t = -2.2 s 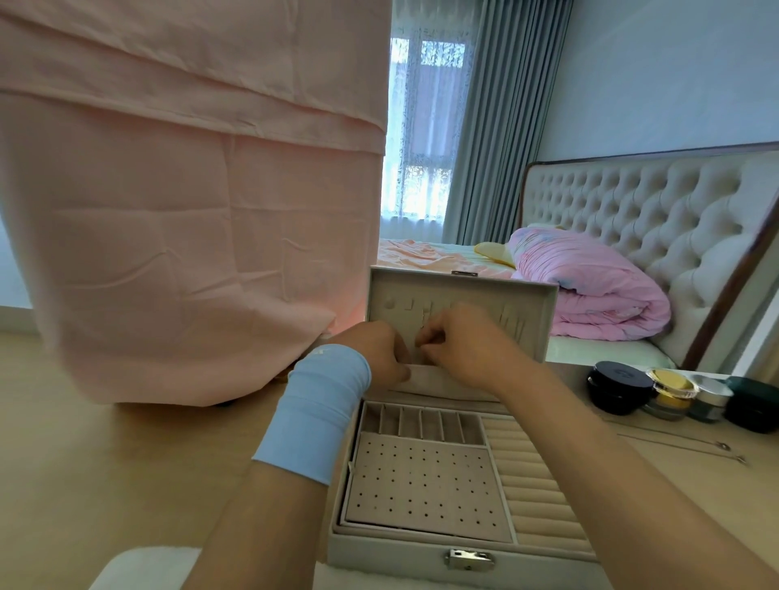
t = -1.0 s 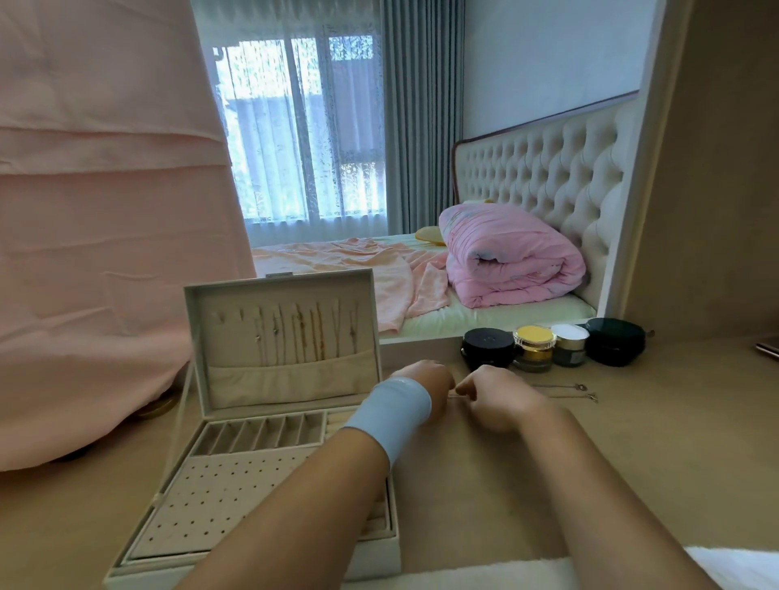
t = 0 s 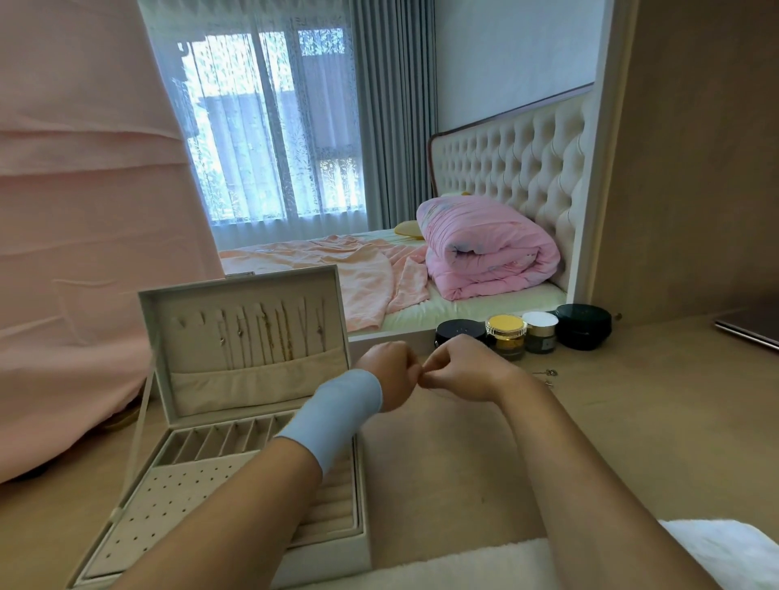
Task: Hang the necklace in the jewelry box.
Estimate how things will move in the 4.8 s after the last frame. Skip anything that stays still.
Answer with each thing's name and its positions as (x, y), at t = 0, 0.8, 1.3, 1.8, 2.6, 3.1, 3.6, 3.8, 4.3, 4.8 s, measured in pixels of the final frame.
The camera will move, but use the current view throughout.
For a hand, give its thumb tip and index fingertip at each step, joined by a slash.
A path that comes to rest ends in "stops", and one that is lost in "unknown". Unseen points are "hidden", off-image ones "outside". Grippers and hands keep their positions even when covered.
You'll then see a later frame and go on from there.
thin necklace with small pendant: (426, 378) (343, 380) (277, 368) (226, 370) (207, 376) (210, 385) (219, 385) (219, 385) (225, 374) (205, 342)
left hand: (415, 362)/(414, 375) (295, 361)/(314, 368) (205, 318)/(209, 329) (171, 326)/(162, 344) (165, 339)/(149, 374) (169, 381)/(192, 384) (212, 361)/(217, 374) (210, 370)/(214, 380) (186, 378)/(209, 358) (172, 391)/(199, 378)
right hand: (415, 379)/(417, 383) (318, 345)/(314, 370) (237, 308)/(229, 331) (195, 318)/(202, 323) (204, 330)/(205, 339) (191, 345)/(181, 358) (215, 353)/(206, 364) (183, 415)/(199, 415) (207, 345)/(209, 371) (188, 303)/(188, 320)

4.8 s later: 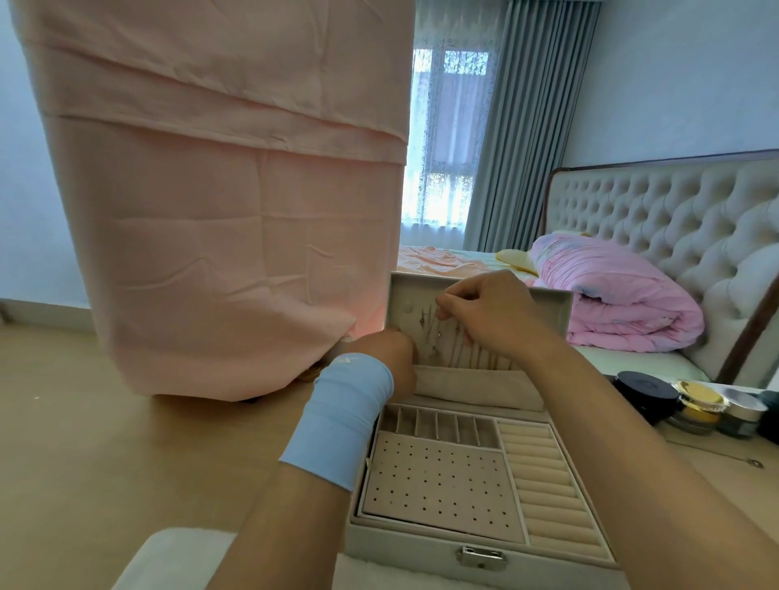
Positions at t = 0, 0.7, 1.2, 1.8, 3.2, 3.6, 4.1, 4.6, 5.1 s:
necklace with round pendant: (706, 451) (706, 451) (706, 451) (662, 442) (621, 465) (629, 449) (652, 439) (529, 396) (419, 397)
left hand: (401, 367)/(412, 361) (464, 366)/(460, 352) (634, 432)/(621, 417) (599, 436)/(591, 438) (588, 446)/(578, 440) (617, 428)/(597, 430) (588, 389)/(596, 408) (497, 367)/(495, 376) (424, 300)/(432, 309)
right hand: (443, 295)/(437, 310) (469, 355)/(460, 349) (616, 436)/(597, 419) (641, 441)/(615, 425) (624, 461)/(617, 458) (614, 440)/(609, 447) (605, 385)/(601, 406) (519, 373)/(506, 390) (443, 313)/(430, 327)

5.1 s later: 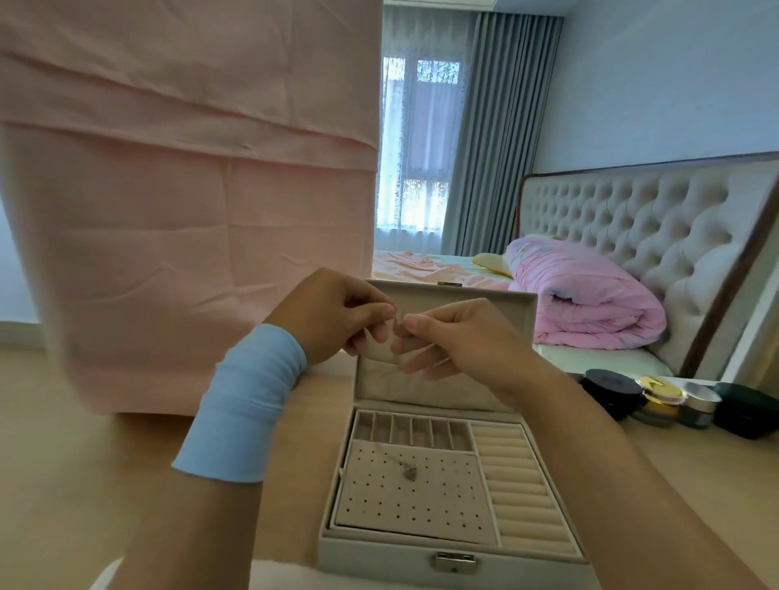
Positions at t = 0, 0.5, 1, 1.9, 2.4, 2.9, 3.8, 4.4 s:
necklace with round pendant: (383, 401) (375, 414) (385, 382) (374, 394) (402, 385) (397, 380) (384, 347) (365, 350)
left hand: (388, 305)/(396, 313) (369, 352)/(364, 363) (352, 316)/(353, 333) (369, 338)/(376, 351) (404, 361)/(415, 360) (400, 358)/(405, 364) (371, 371)/(372, 349) (347, 369)/(361, 347)
right hand: (406, 318)/(395, 332) (396, 340)/(387, 361) (387, 298)/(384, 304) (365, 354)/(346, 390) (400, 345)/(395, 364) (390, 394)/(396, 408) (389, 310)/(383, 319) (379, 368)/(364, 366)

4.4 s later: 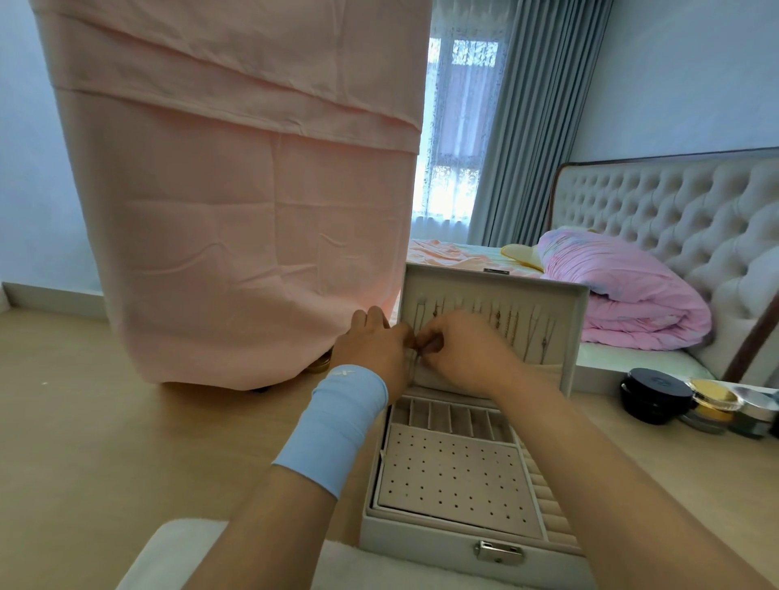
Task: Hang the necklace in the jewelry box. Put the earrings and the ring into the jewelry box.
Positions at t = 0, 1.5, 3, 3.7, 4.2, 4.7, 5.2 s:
necklace with round pendant: (416, 336) (419, 330) (335, 308) stops
cream jewelry box: (487, 420) (487, 420) (487, 420) (454, 408) (378, 401) (373, 396) (373, 396)
bunch of earrings and rings: hidden hidden hidden (580, 429) (580, 429) (560, 414) (537, 401)
left hand: (395, 354)/(408, 333) (424, 356)/(409, 348) (431, 346)/(434, 330) (512, 480)/(487, 414) (453, 438)/(445, 393) (543, 432)/(523, 387) (531, 402)/(520, 399)
right hand: (426, 355)/(411, 352) (429, 349)/(416, 347) (478, 340)/(462, 324) (514, 469)/(501, 432) (492, 448)/(459, 414) (559, 436)/(555, 385) (535, 418)/(522, 378)

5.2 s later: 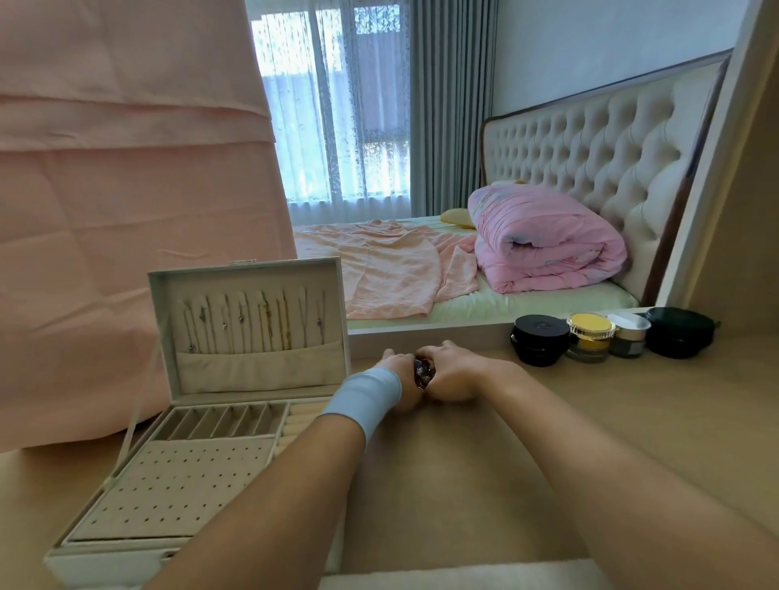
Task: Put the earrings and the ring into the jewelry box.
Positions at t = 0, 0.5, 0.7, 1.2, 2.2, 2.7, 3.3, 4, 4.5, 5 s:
cream jewelry box: (235, 411) (235, 411) (235, 411) (246, 411) (332, 386) (349, 384) stops
bunch of earrings and rings: (422, 372) (481, 422) (493, 445) stops
small stud earring: hidden (402, 376) (402, 376) (411, 369) (428, 355) (399, 357) (363, 363) (341, 357) (281, 397) (268, 409)
left hand: (419, 374)/(416, 371) (472, 438)/(472, 413) (481, 438)/(470, 387) (367, 434)/(344, 370) (451, 396)/(423, 358) (383, 362)/(396, 342) (357, 360)/(362, 360) (335, 357)/(338, 365) (267, 368)/(255, 353) (269, 386)/(269, 377)
right hand: (424, 389)/(417, 350) (490, 432)/(471, 399) (504, 432)/(471, 391) (426, 380)/(389, 355) (432, 356)/(424, 344) (402, 352)/(404, 338) (368, 364)/(362, 358) (339, 365)/(332, 354) (270, 392)/(268, 388) (252, 406)/(255, 403)

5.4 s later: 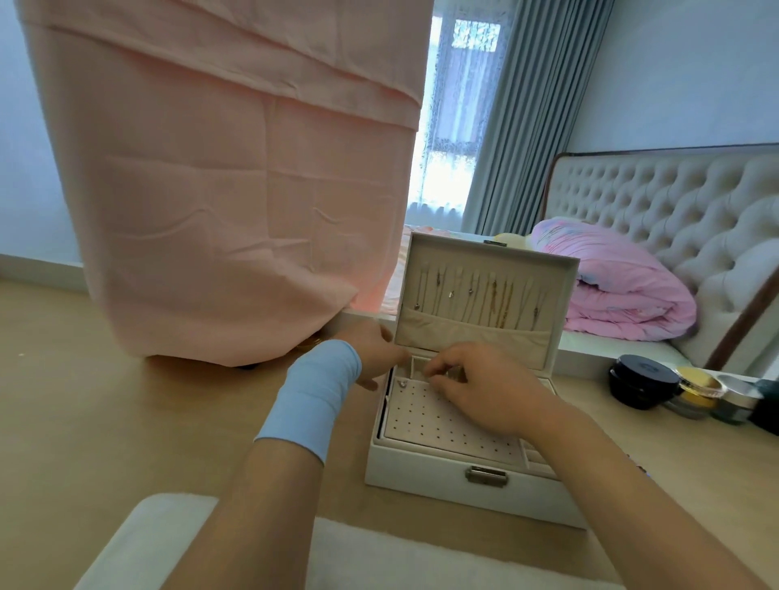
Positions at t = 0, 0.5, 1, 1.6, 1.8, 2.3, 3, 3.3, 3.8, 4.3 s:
blue earring with pale beads: hidden hidden hidden (612, 407) (599, 402) (598, 399) (500, 365) (488, 371) (479, 377) (478, 381)
blue flower earring: hidden (625, 477) (625, 477) (625, 477) (625, 477) (624, 477) (559, 394) (516, 374) (491, 381) (486, 384)
left hand: (407, 352)/(389, 337) (564, 412)/(562, 392) (597, 406)/(594, 402) (613, 402)/(609, 385) (601, 400)/(604, 392) (602, 387)/(605, 392) (507, 354)/(511, 351) (498, 359)/(499, 359) (472, 359)/(477, 353) (479, 377)/(476, 380)
right hand: (431, 372)/(418, 368) (584, 396)/(571, 391) (602, 449)/(602, 446) (615, 384)/(609, 391) (622, 404)/(609, 411) (622, 458)/(620, 458) (592, 377)/(582, 375) (534, 357)/(530, 357) (495, 363)/(499, 366) (488, 375)/(480, 362)

